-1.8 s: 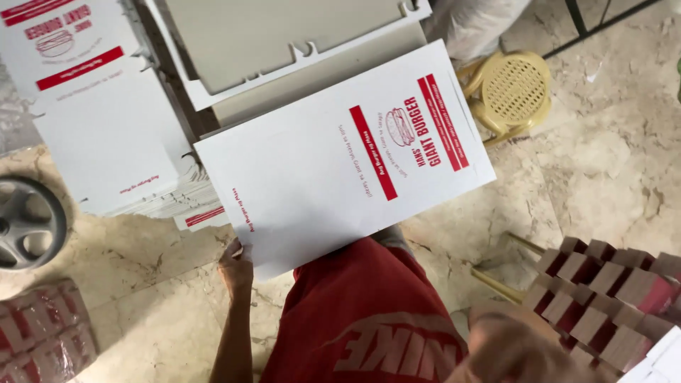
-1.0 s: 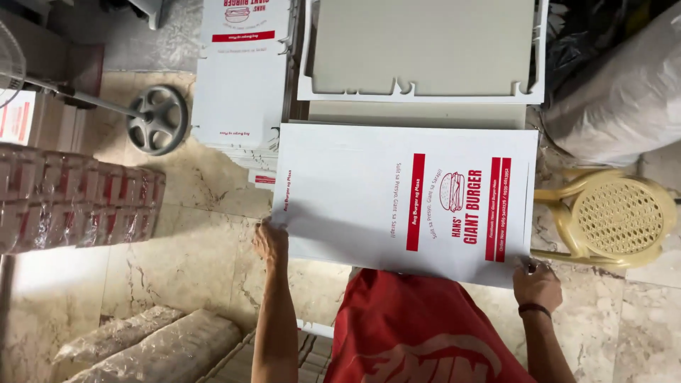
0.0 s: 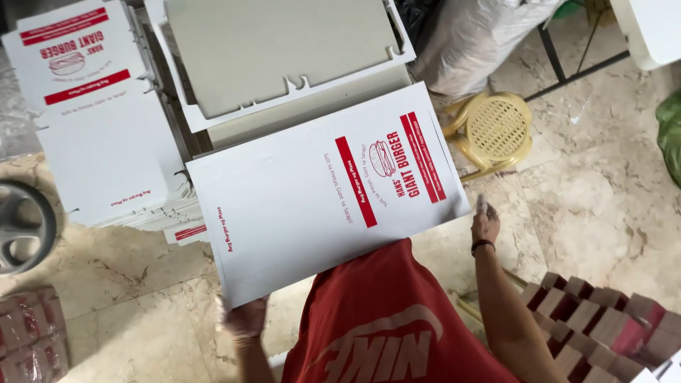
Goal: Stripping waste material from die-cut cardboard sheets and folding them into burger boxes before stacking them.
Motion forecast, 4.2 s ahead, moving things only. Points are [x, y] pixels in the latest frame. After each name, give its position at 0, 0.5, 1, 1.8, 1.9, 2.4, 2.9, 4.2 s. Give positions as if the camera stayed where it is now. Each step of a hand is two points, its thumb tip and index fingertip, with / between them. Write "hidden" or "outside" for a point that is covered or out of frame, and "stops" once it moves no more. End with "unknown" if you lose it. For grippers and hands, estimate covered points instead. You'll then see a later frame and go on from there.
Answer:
printed die-cut burger box sheets: [328, 194] [332, 189] [344, 185] [336, 190] [332, 186] [327, 199] [333, 201] [334, 189]
left hand: [227, 286]/[242, 257] [334, 254]/[323, 241] [316, 260]/[321, 257] [427, 199]/[409, 168] [420, 195]/[406, 168] [383, 131]/[375, 107] [406, 178]/[414, 147] [351, 241]/[366, 210]
right hand: [482, 198]/[479, 201] [463, 213]/[431, 230] [464, 198]/[459, 193] [452, 225]/[453, 229] [460, 227]/[461, 227] [454, 164]/[450, 184] [425, 116]/[436, 133] [379, 237]/[381, 231]

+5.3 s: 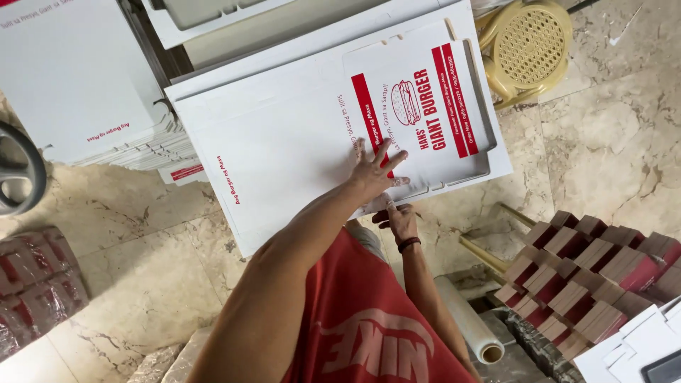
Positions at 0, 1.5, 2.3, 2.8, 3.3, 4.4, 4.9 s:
printed die-cut burger box sheets: [343, 130] [346, 130] [345, 130] [349, 133] [344, 133] [340, 140] [329, 154]
left hand: [364, 183]/[404, 178] [365, 182]/[399, 163] [344, 189]/[378, 165] [359, 179]/[379, 165] [325, 201]/[341, 177] [271, 227]/[291, 200] [246, 229]/[285, 207]
right hand: [387, 199]/[379, 209] [380, 198]/[369, 205] [371, 197]/[366, 217] [378, 207]/[370, 230] [409, 206]/[402, 207] [456, 192]/[445, 190] [261, 241]/[260, 258]

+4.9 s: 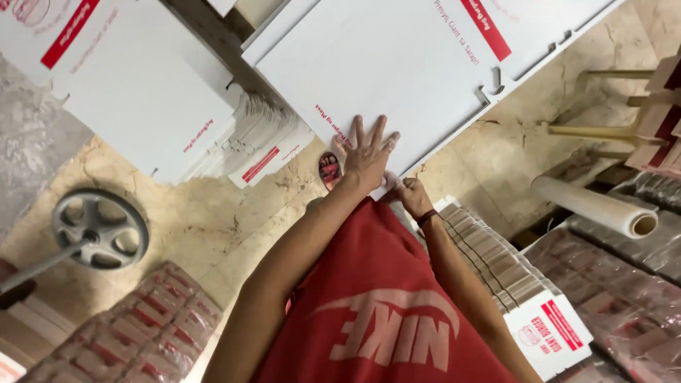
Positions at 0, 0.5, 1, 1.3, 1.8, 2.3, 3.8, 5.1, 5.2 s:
printed die-cut burger box sheets: [426, 59] [423, 59] [429, 55] [436, 52] [439, 44] [457, 57] [541, 99] [431, 25] [430, 34]
left hand: [365, 175]/[395, 137] [364, 165]/[399, 136] [359, 157]/[397, 127] [357, 146]/[379, 102] [359, 143]/[378, 82] [356, 65]/[348, 36] [362, 162]/[307, 156] [428, 62]/[386, 58] [522, 16]/outside
right hand: [382, 183]/[385, 201] [392, 174]/[387, 192] [377, 185]/[374, 212] [382, 186]/[377, 196] [382, 190]/[376, 197] [435, 167]/[434, 166] outside outside outside

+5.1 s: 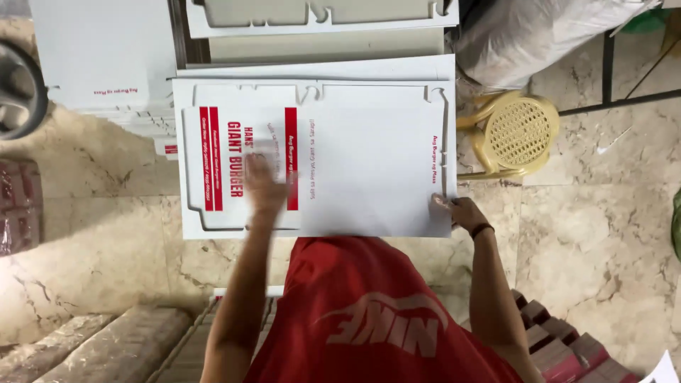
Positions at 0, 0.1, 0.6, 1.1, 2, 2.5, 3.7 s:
left hand: [296, 179]/[265, 153] [371, 198]/[358, 162] [419, 211]/[441, 183] [423, 213]/[436, 184] [411, 213]/[434, 180] [410, 207]/[432, 181] [315, 220]/[337, 185]
right hand: [445, 201]/[443, 210] [443, 201]/[444, 209] [438, 211]/[450, 217] [431, 216]/[448, 226] [437, 221]/[428, 222] [433, 213]/[430, 229] [330, 227]/[325, 234]

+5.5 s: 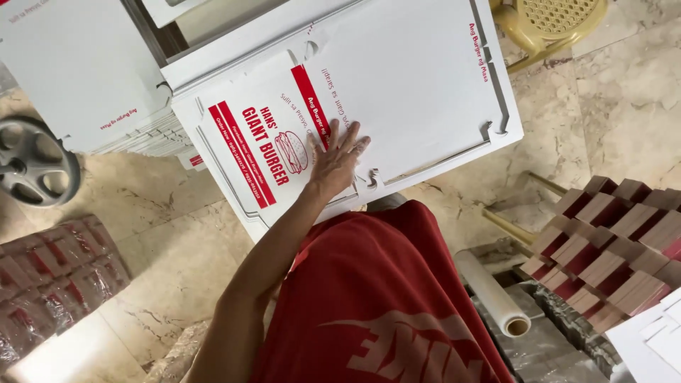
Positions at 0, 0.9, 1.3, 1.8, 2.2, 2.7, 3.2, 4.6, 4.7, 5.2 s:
white cardboard waste frame: hidden hidden hidden hidden hidden [354, 106] [364, 107] outside outside outside
left hand: [353, 157]/[367, 139] [227, 217]/[228, 217] [250, 220]/[252, 213] [245, 194]/[239, 198] [236, 185]/[223, 184] [221, 186]/[217, 186] [200, 181]/[204, 196] [110, 97]/[116, 120] [85, 50]/[96, 79] outside

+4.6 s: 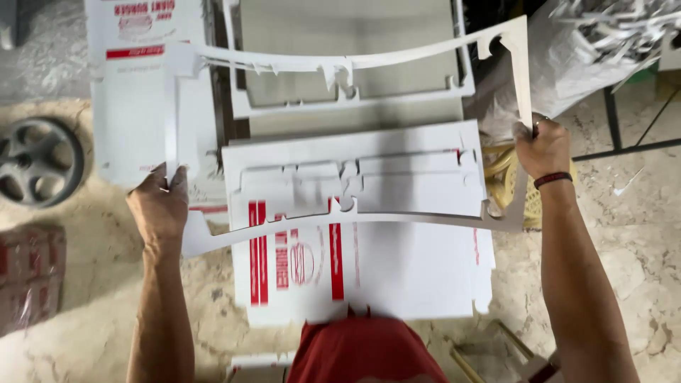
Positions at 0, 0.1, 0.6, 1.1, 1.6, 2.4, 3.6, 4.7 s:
printed die-cut burger box sheets: [362, 243] [362, 243] [362, 243] [362, 243] [362, 243] [362, 243] [350, 231] [350, 287]
white cardboard waste frame: [356, 138] [344, 103] [343, 31] [348, 38] [347, 50] [346, 44] [340, 61] [340, 61]
left hand: [181, 171]/[176, 188] [181, 134]/[178, 155] [203, 55]/[196, 77] [225, 64]/[219, 76] [242, 69]/[221, 71] [255, 122]/[262, 113] [277, 255]/[247, 239] [212, 283]/[215, 271]
right hand: [520, 129]/[519, 135] [518, 96]/[517, 104] [501, 24]/[501, 25] [478, 19]/[484, 24] [464, 39]/[475, 32] [431, 115]/[428, 111] [458, 214]/[481, 203] [449, 307]/[439, 303]

